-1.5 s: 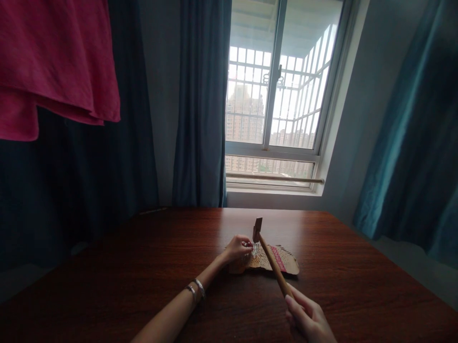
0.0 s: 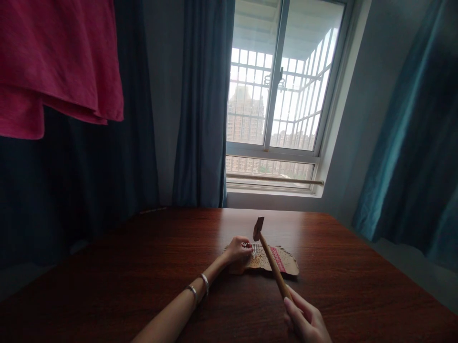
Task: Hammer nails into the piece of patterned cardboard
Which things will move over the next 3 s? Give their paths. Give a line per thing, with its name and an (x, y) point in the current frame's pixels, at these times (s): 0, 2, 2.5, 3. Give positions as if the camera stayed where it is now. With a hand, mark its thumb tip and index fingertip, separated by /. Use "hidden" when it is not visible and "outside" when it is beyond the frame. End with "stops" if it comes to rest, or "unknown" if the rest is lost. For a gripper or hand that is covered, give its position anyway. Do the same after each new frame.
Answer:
wooden-handled hammer: (273, 262) (191, 292) stops
left hand: (253, 250)/(252, 250) (242, 274)/(246, 253) (239, 271)/(244, 251) unknown
right hand: (286, 298)/(278, 285) (231, 285)/(227, 284) (263, 249)/(264, 248) (261, 249)/(262, 248)

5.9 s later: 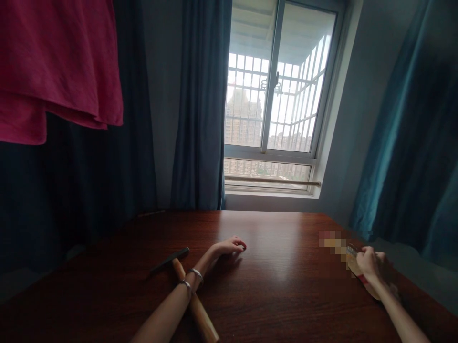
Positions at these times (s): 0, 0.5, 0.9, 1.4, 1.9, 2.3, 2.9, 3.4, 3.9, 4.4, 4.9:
wooden-handled hammer: (190, 293) (190, 293) (190, 293) (190, 293) (190, 293) (190, 293) (190, 293) (186, 295) (172, 295) stops
patterned cardboard piece: hidden (363, 269) (363, 269) (348, 261) (283, 243) (242, 231) (238, 233) (237, 233) (230, 235) (227, 238) (226, 242)
left hand: (242, 252)/(245, 250) (247, 271)/(248, 251) (249, 289)/(247, 251) (249, 288)/(248, 252) (250, 288)/(248, 251) (251, 286)/(246, 249) (221, 282)/(218, 284) (203, 287)/(193, 298) (190, 270)/(178, 282) (207, 243)/(208, 232) (213, 244)/(214, 243)

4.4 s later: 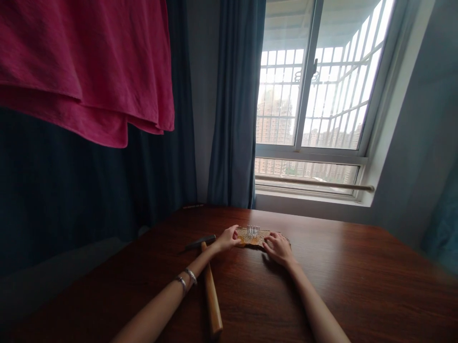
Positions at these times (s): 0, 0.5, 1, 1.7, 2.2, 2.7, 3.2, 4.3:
metal nail: hidden hidden hidden (245, 233) (243, 233) (241, 245) (239, 261) (239, 261)
metal nail: hidden hidden hidden (254, 235) (256, 231) (252, 258) (251, 262) (251, 262)
left hand: (240, 240)/(241, 229) (246, 242)/(246, 241) (248, 236)/(248, 232) (244, 234)/(245, 234) (244, 232)/(245, 233) (238, 264)/(234, 261) (237, 269)/(232, 264) unknown
right hand: (265, 243)/(265, 241) (260, 241)/(259, 233) (261, 232)/(258, 231) (257, 234)/(254, 236) (256, 233)/(255, 235) (257, 267)/(259, 264) (256, 269)/(259, 263) (256, 236)/(253, 234)

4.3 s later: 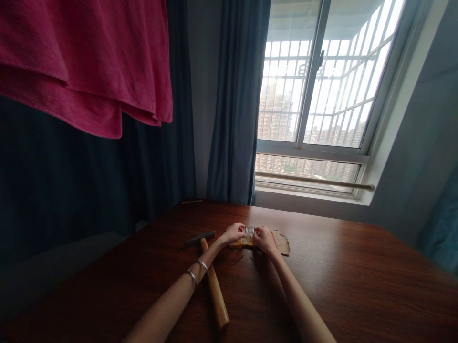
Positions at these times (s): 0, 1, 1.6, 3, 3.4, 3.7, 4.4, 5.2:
right hand: (257, 233)/(254, 232) (258, 229)/(257, 229) (255, 258)/(257, 256) (256, 232)/(252, 234) (254, 227)/(252, 229) (250, 249)/(251, 250) (246, 252)/(251, 254) (254, 233)/(251, 235)

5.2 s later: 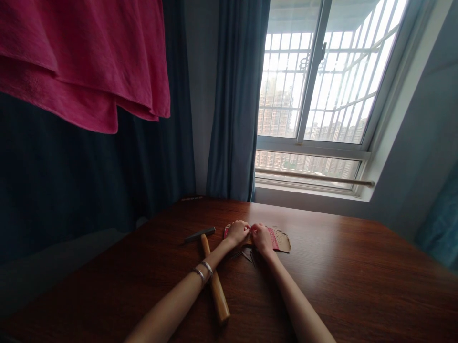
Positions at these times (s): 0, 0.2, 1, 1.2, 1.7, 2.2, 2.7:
left hand: (249, 229)/(250, 231) (249, 228)/(248, 233) (249, 227)/(248, 231) (249, 227)/(248, 229) (247, 225)/(246, 229) (243, 228)/(241, 230) (227, 257)/(225, 254)
right hand: (254, 230)/(251, 231) (255, 229)/(252, 231) (253, 230)/(253, 236) (251, 231)/(251, 236) (249, 231)/(250, 237) (249, 233)/(251, 237) (257, 257)/(257, 254)

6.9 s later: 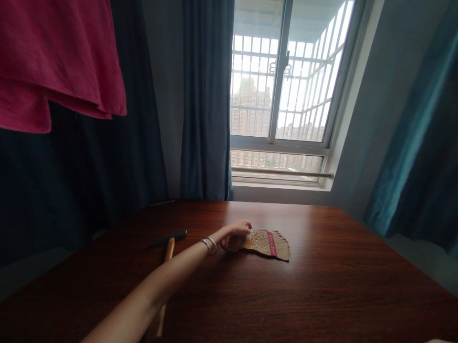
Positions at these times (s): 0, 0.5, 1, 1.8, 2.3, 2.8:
left hand: (247, 233)/(252, 231) (247, 237)/(255, 233) (248, 241)/(256, 235) (215, 233)/(218, 232) (182, 262)/(179, 260) (181, 264)/(182, 258)

